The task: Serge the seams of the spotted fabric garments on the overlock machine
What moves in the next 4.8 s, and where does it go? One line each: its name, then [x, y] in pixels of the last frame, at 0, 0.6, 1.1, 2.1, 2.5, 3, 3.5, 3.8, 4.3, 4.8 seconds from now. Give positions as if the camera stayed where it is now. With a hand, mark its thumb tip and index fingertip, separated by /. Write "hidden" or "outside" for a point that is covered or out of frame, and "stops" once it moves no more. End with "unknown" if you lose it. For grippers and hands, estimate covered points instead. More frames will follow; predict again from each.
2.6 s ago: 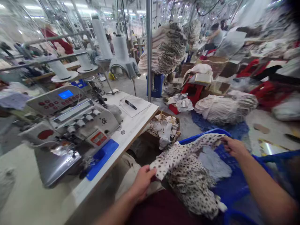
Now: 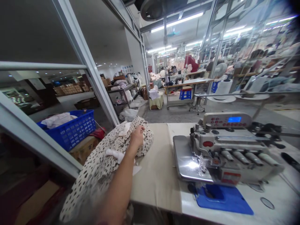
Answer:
short curved spotted fabric strip: [145, 136] [162, 175] [157, 174] [157, 174] [157, 174] [162, 178] [174, 183] [179, 186] [173, 187] [165, 170]
long spotted fabric panel: hidden hidden [107, 172] [146, 136] [131, 159] [124, 155] [124, 161] [124, 156] [138, 166] [139, 159]
black thread snips: hidden hidden hidden [177, 195] [176, 195] [180, 198] [171, 184] [165, 176] [185, 184] [181, 170]
left hand: [143, 132]/[146, 130] [146, 164]/[150, 158] [108, 155]/[109, 157] [146, 124]/[140, 113] [123, 140]/[122, 131] [146, 186]/[148, 183] [134, 154]/[133, 155] [143, 167]/[143, 169] [173, 176]/[173, 178] [168, 157]/[164, 160]

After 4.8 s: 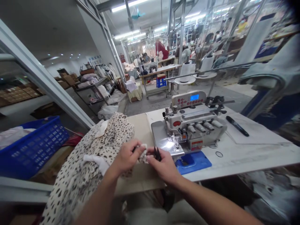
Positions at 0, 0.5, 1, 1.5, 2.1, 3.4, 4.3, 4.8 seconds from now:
short curved spotted fabric strip: [148, 157] [156, 170] [168, 170] [177, 164] [175, 164] [178, 155] [168, 168] [168, 171]
long spotted fabric panel: [117, 157] [125, 154] [137, 156] [141, 156] [140, 157] [141, 157] [135, 155] [132, 158]
black thread snips: [157, 154] [174, 152] [187, 160] [192, 160] [187, 144] [184, 146] [190, 158] [180, 165]
left hand: [144, 146]/[142, 151] [164, 145]/[164, 148] [174, 149]/[174, 149] [178, 159]/[184, 152] [178, 158]/[182, 153] [175, 161]/[180, 149] [172, 146]/[173, 139] [165, 150]/[166, 145]
right hand: [147, 156]/[144, 152] [164, 150]/[165, 155] [178, 154]/[179, 162] [184, 154]/[183, 162] [187, 148]/[191, 156] [185, 146]/[187, 151] [193, 159]/[189, 158] [173, 164]/[172, 162]

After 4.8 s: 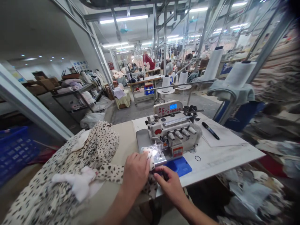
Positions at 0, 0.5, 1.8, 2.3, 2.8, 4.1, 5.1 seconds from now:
short curved spotted fabric strip: [151, 182] [174, 167] [142, 198] [144, 198] [146, 197] [176, 195] [142, 191]
long spotted fabric panel: [112, 173] [119, 184] [116, 192] [110, 189] [103, 185] stops
long spotted fabric strip: hidden hidden [34, 176] [37, 154] hidden [188, 165] [175, 173]
black thread snips: [163, 174] [184, 171] hidden hidden [162, 173] [175, 175] [151, 181]
left hand: [147, 160]/[149, 155] [171, 172]/[174, 166] [71, 175]/[74, 174] [40, 137]/[45, 138] unknown
right hand: [156, 174]/[155, 172] [173, 170]/[173, 170] [149, 196]/[147, 188] unknown

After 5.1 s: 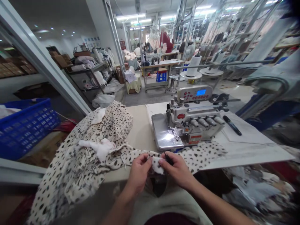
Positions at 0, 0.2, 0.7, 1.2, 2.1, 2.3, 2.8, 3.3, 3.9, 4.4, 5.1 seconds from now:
short curved spotted fabric strip: [158, 165] [157, 164] [157, 161] [150, 161] [162, 163] [161, 164] [159, 162] [157, 162] [156, 162] [157, 161] [159, 161]
black thread snips: [168, 159] [168, 159] [168, 162] [182, 161] [179, 152] [182, 150] [180, 155] [175, 155] [175, 154] [176, 156] [179, 157]
right hand: [160, 160]/[162, 164] [159, 158]/[160, 161] [160, 158]/[160, 161] [184, 164]/[179, 156] [168, 152]/[166, 152] [169, 150]/[172, 150] [169, 151]/[171, 154] [164, 153]/[169, 158] [166, 152]/[168, 157] [168, 153]/[169, 157] [167, 153]/[172, 160]

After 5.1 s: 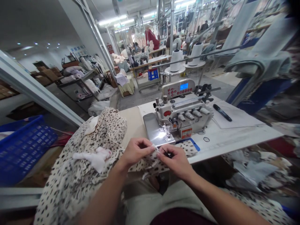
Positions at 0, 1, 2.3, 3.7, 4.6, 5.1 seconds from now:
short curved spotted fabric strip: [151, 162] [165, 156] [152, 153] [151, 146] [154, 141] [162, 143]
long spotted fabric strip: [185, 149] [185, 148] [178, 152] [176, 152] [179, 150] [174, 152]
black thread snips: [169, 154] [179, 147] [178, 140] [173, 135] [181, 141] [185, 155]
left hand: [155, 148]/[152, 150] [167, 139]/[166, 139] [169, 147]/[173, 142] [168, 146]/[172, 138] [171, 147]/[170, 137] [160, 132]/[158, 127]
right hand: [158, 153]/[163, 159] [169, 145]/[172, 153] [180, 138]/[182, 145] [175, 135]/[177, 140] [186, 142]/[186, 149] [177, 155]/[175, 149]

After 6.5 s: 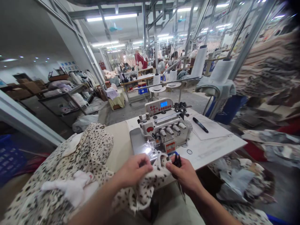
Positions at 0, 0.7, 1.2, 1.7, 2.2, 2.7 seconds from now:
short curved spotted fabric strip: [148, 181] [158, 194] [107, 212] stops
long spotted fabric panel: [117, 194] [113, 189] [90, 190] stops
long spotted fabric strip: [162, 166] [135, 150] [119, 146] [117, 164] [146, 165] [150, 167]
black thread snips: [177, 162] [174, 181] [154, 172] [131, 153] [168, 185] [179, 181]
left hand: [153, 168]/[148, 168] [121, 124]/[116, 119] [132, 128]/[126, 125] [114, 149]/[110, 142] [130, 132]/[131, 129] [133, 142]/[140, 138]
right hand: [166, 163]/[171, 166] [164, 181]/[166, 187] [147, 175]/[144, 159] [121, 157]/[125, 161] [161, 187]/[158, 187] [170, 184]/[168, 177]

